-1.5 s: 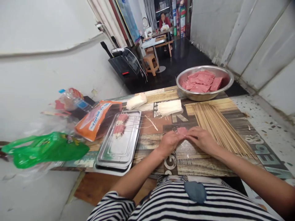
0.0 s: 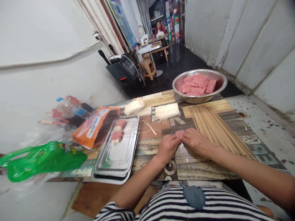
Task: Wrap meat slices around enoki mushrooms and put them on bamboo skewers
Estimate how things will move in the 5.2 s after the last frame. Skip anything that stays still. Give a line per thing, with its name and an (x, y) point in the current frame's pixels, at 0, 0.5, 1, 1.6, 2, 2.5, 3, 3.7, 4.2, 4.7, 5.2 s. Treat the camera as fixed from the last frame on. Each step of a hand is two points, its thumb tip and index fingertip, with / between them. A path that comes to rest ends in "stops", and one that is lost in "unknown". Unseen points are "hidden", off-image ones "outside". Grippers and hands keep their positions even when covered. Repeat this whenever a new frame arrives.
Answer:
left hand: (181, 142)/(183, 140) (181, 139)/(181, 141) (181, 140)/(182, 138) (181, 139)/(180, 140) (181, 138)/(179, 139) (181, 137)/(180, 139) (181, 135)/(181, 136) (181, 134)/(182, 134) (182, 132)/(181, 131) (184, 131)/(184, 131) (185, 131)/(184, 131)
right hand: (183, 141)/(179, 138) (181, 139)/(179, 137) (179, 138)/(177, 138) (180, 138)/(179, 140) (180, 138)/(181, 138) (181, 137)/(184, 139) (179, 136)/(182, 137) (180, 132)/(182, 135) (179, 131)/(180, 133) (212, 121)/(214, 124) unknown

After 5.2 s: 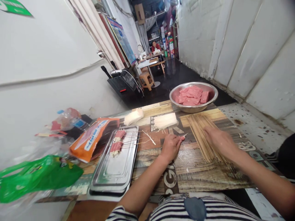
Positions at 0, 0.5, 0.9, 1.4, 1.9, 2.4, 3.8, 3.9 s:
meat and enoki roll: (182, 139) (182, 138) (182, 138) (182, 138) (182, 138) (182, 138) (183, 129) (183, 129)
bamboo skewer: hidden (197, 154) (196, 153) (194, 152) (191, 150) (186, 143) hidden hidden
left hand: (183, 139)/(183, 140) (183, 139)/(183, 138) (183, 139)/(183, 139) (183, 139)/(183, 139) (184, 139)/(183, 140) (183, 140)/(183, 140) (185, 139)/(184, 131) (180, 142)/(181, 134)

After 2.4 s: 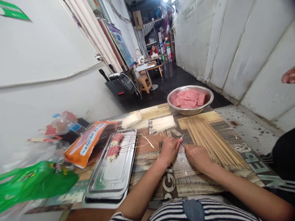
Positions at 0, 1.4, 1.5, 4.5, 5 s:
meat and enoki roll: (180, 141) (180, 132) stops
left hand: (181, 142)/(181, 143) (183, 141)/(181, 134) (178, 144)/(178, 137) (175, 148)/(178, 149) (163, 142)/(165, 136)
right hand: (189, 149)/(188, 151) (175, 114)/(176, 115) (182, 104)/(184, 106) (181, 100)/(181, 97) (177, 134)/(180, 135)

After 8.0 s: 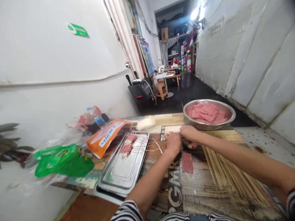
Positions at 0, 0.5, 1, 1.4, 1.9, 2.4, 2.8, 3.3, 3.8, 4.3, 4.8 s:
small bunch of enoki mushrooms: hidden hidden (173, 139) (175, 142) (178, 143) (182, 151) (182, 151) (183, 152) (185, 152) stops
left hand: (178, 136)/(180, 137) (177, 136)/(177, 138) (172, 138)/(172, 139) (176, 142)/(176, 145) (180, 144)/(179, 146) (176, 154)/(178, 158) (177, 154)/(179, 157) (177, 155)/(180, 160) (180, 156)/(181, 159) (178, 155)/(179, 160) (180, 156)/(181, 162)
right hand: (181, 134)/(183, 135) (180, 138)/(180, 135) (176, 134)/(176, 137) (179, 141)/(180, 142) (180, 140)/(183, 142) (181, 136)/(183, 137) (180, 138)/(181, 138) unknown

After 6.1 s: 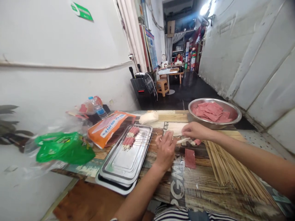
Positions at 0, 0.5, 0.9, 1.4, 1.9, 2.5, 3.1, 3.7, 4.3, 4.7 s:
small bunch of enoki mushrooms: (182, 141) (182, 139) (182, 140) (181, 138) (178, 134) (184, 131) (185, 132) (187, 134) (192, 143) (189, 154)
left hand: (173, 143)/(178, 141) (175, 141)/(179, 142) (178, 141)/(181, 143) (178, 141)/(181, 143) (166, 127)/(168, 124) (184, 130)/(181, 139) (185, 137)/(182, 141) (186, 132)/(188, 135) (193, 143)/(198, 137) (192, 154)/(192, 152)
right hand: (184, 134)/(183, 137) (186, 139)/(186, 143) (184, 141)/(184, 142) (186, 136)/(184, 140) (184, 130)/(187, 135) (185, 130)/(186, 135) (190, 132)/(190, 134) (183, 134)/(190, 139) (192, 142)/(195, 143) (190, 155)/(192, 154)

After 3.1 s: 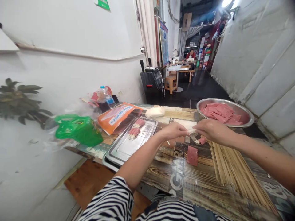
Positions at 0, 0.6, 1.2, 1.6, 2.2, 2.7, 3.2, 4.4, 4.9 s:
small bunch of enoki mushrooms: (191, 130) (192, 132) (197, 141) (192, 151) hidden hidden hidden hidden hidden
left hand: (191, 134)/(186, 138) (192, 130)/(193, 133) (198, 141)/(204, 136) (196, 152)/(196, 150) (194, 157)/(196, 158) (189, 164)/(194, 163) (191, 165)/(193, 161) (189, 160)/(190, 160) (188, 158)/(188, 160)
right hand: (196, 130)/(195, 132) (189, 132)/(195, 137) (197, 139)/(200, 142) (193, 152)/(196, 152) (196, 157)/(191, 155) (193, 167)/(189, 163) (194, 166)/(190, 161) (191, 159)/(188, 160) (191, 163)/(189, 161)

